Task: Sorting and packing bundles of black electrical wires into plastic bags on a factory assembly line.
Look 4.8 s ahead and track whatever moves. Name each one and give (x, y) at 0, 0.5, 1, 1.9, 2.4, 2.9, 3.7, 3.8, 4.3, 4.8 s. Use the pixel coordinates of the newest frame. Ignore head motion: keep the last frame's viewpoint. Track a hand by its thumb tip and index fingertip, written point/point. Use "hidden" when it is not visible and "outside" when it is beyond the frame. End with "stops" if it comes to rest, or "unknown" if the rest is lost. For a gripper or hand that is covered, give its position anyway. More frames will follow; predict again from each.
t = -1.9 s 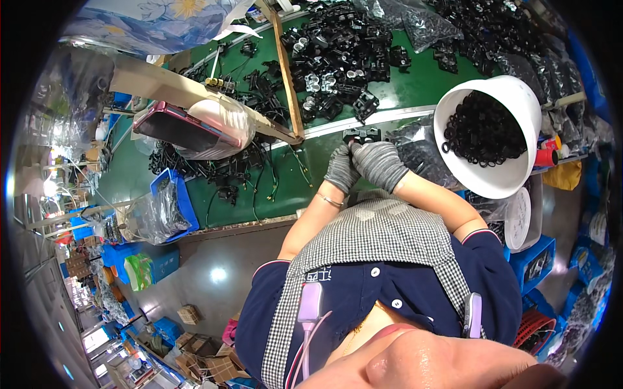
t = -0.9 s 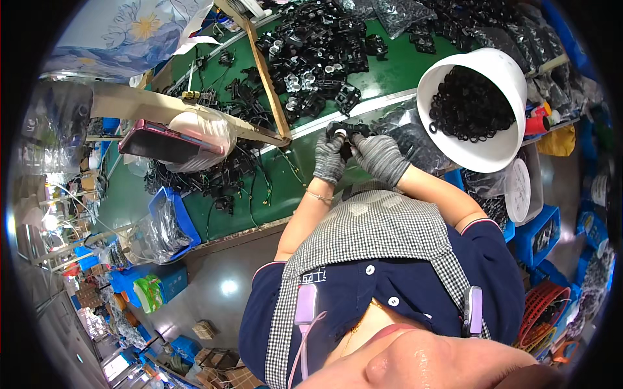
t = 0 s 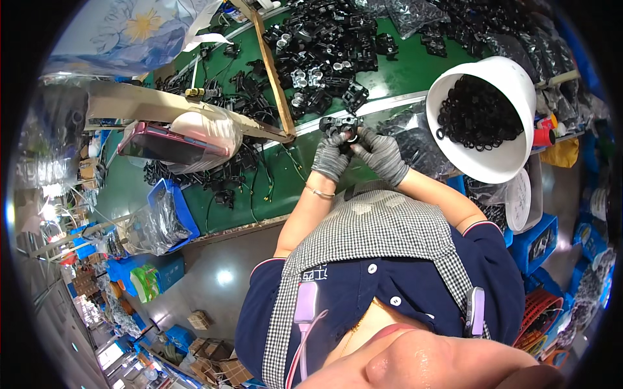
black plastic housing with lenses: (342, 127) (343, 127) (344, 129) (347, 134) (339, 149) (317, 166) (325, 149) (323, 144) stops
black component with wires: hidden hidden hidden hidden hidden hidden (235, 84) (232, 86) (200, 100) (198, 100)
left hand: (345, 136)/(344, 126) (339, 128)/(339, 124) (342, 130)/(340, 126) (347, 136)/(339, 128) (340, 152)/(336, 138) (323, 164)/(326, 152) (261, 89)/(250, 84) (252, 85)/(245, 83) (201, 96)/(202, 94) (209, 98)/(205, 99)
right hand: (356, 147)/(357, 130) (355, 145)/(353, 133) (354, 145)/(353, 136) (359, 153)/(352, 143) (358, 168)/(347, 163) (338, 179)/(331, 171) (356, 147)/(363, 143) (360, 147)/(368, 143) (362, 140)/(370, 139) (362, 144)/(370, 145)

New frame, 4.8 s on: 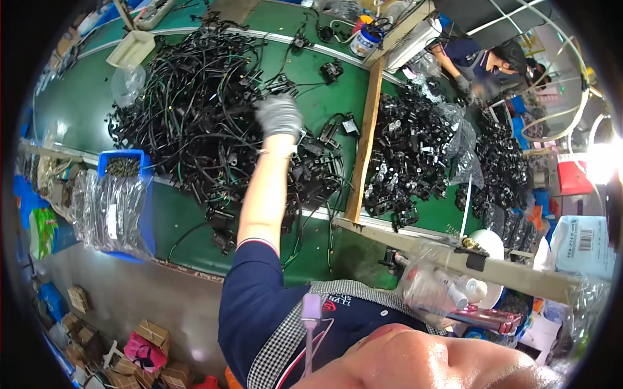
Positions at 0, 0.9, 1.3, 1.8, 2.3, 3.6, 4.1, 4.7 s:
black plastic housing with lenses: (391, 260) (373, 149) (335, 85) stops
black plastic housing with lenses: hidden hidden hidden hidden hidden (339, 239) (340, 249) (383, 252)
black component with wires: (344, 124) (254, 70) hidden hidden hidden hidden hidden hidden
left hand: (292, 110)/(284, 105) (267, 71)/(262, 72) (254, 115)/(253, 114) (331, 171)/(328, 168) (316, 225)/(312, 215) (365, 211)/(361, 199) (349, 255)/(339, 245) (385, 256)/(387, 248)
right hand: (404, 265)/(401, 263) (379, 150)/(376, 146) (398, 202)/(399, 194) (424, 252)/(423, 245) (421, 275)/(420, 270) (413, 291)/(409, 287) (432, 283)/(431, 279) (438, 269)/(439, 266)

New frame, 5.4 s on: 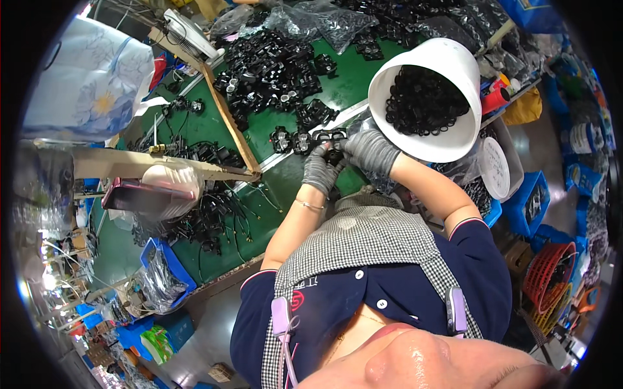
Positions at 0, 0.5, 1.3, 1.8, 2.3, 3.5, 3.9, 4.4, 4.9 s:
black plastic housing with lenses: (330, 142) (317, 144) (315, 141) (310, 137) (308, 140) (309, 142) (304, 144) (294, 150) (300, 152)
left hand: (326, 143)/(329, 142) (311, 144)/(317, 143) (301, 143)/(320, 135) (303, 142)/(315, 139) (303, 144)/(307, 143) (309, 142)/(308, 137) (298, 145)/(293, 137) (294, 151)/(291, 145) (296, 146)/(298, 145)
right hand: (349, 157)/(349, 150) (330, 153)/(333, 148) (317, 161)/(323, 158) (319, 162)/(314, 153) (322, 156)/(317, 144) (323, 159)/(321, 150) (315, 162)/(317, 154) (306, 165)/(306, 158) (306, 161)/(304, 144)

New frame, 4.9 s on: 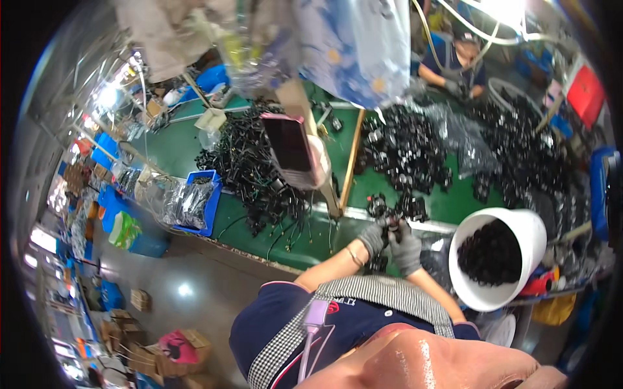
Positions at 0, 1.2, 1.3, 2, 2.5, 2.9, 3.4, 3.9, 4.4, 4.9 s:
black plastic housing with lenses: (391, 224) (389, 226) (388, 227) (380, 238) (383, 231) (385, 229) (391, 227) (391, 233) (310, 199) (341, 153)
left hand: (392, 217)/(393, 218) (387, 229)/(388, 224) (386, 230)/(386, 226) (381, 246)/(387, 235) (389, 240)/(392, 224) (386, 242)/(391, 221) (391, 239)/(391, 221) (392, 251)/(392, 226) (313, 194)/(310, 192) (336, 152)/(336, 149)
right hand: (391, 233)/(399, 220) (387, 244)/(391, 238) (386, 245)/(387, 236) (383, 252)/(382, 242) (384, 249)/(381, 240) (390, 248)/(388, 239) (396, 247)/(396, 236) (392, 248)/(390, 235) (384, 255)/(383, 236) (377, 244)/(379, 229)

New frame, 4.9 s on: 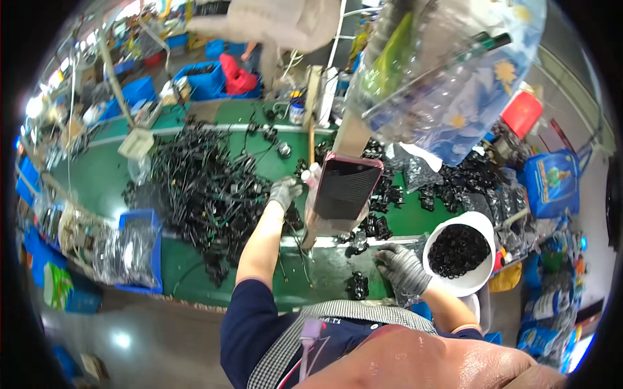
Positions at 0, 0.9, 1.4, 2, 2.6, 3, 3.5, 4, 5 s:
black plastic housing with lenses: (297, 182) (281, 144) (281, 144) (281, 144) (281, 144) (281, 144) hidden hidden hidden
thin black screwdriver: (489, 35) (489, 35) (489, 35) (489, 35) (489, 35) (489, 35) (494, 25) outside outside
left hand: (293, 182)/(292, 178) (256, 165)/(258, 157) (272, 171)/(276, 161) (263, 169)/(266, 160) (265, 172)/(268, 163) (263, 177)/(266, 167) (261, 171)/(262, 163) (293, 182)/(298, 159) (295, 182)/(302, 165)
right hand: (382, 269)/(379, 256) (493, 4)/outside unknown

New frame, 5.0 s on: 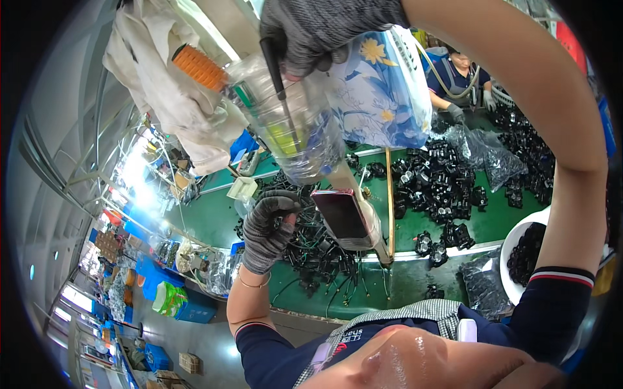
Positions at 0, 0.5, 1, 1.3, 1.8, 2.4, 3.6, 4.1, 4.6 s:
orange-handled screwdriver: (201, 68) (201, 68) (201, 68) hidden hidden hidden (217, 62) (221, 50) (213, 45)
thin black screwdriver: (274, 72) (228, 77) (199, 73) (199, 73) (199, 73) (199, 73) (199, 73) (239, 68) (232, 59)
smartphone in pink case: (341, 215) (341, 215) (338, 215) (330, 227) (333, 229) (336, 229) (337, 220) stops
pinkish-white rounded case: hidden hidden hidden (357, 211) (346, 217) (365, 186) (365, 220) stops
white rounded case: hidden hidden hidden hidden hidden hidden (276, 63) (277, 56) (287, 4)
left hand: (293, 217)/(290, 207) (304, 214)/(298, 200) (306, 216)/(300, 190) (302, 237)/(296, 216) (304, 239)/(302, 227) (300, 240)/(297, 229) (273, 87)/(228, 60) (258, 66)/(227, 48) (248, 52)/(229, 39)
right hand: (293, 77)/(300, 73) (341, 116)/(328, 99) (373, 235)/(366, 220) (374, 251)/(364, 240) (365, 228)/(358, 205) (373, 202)/(376, 176) (281, 74)/(273, 48) (267, 55)/(268, 27) outside

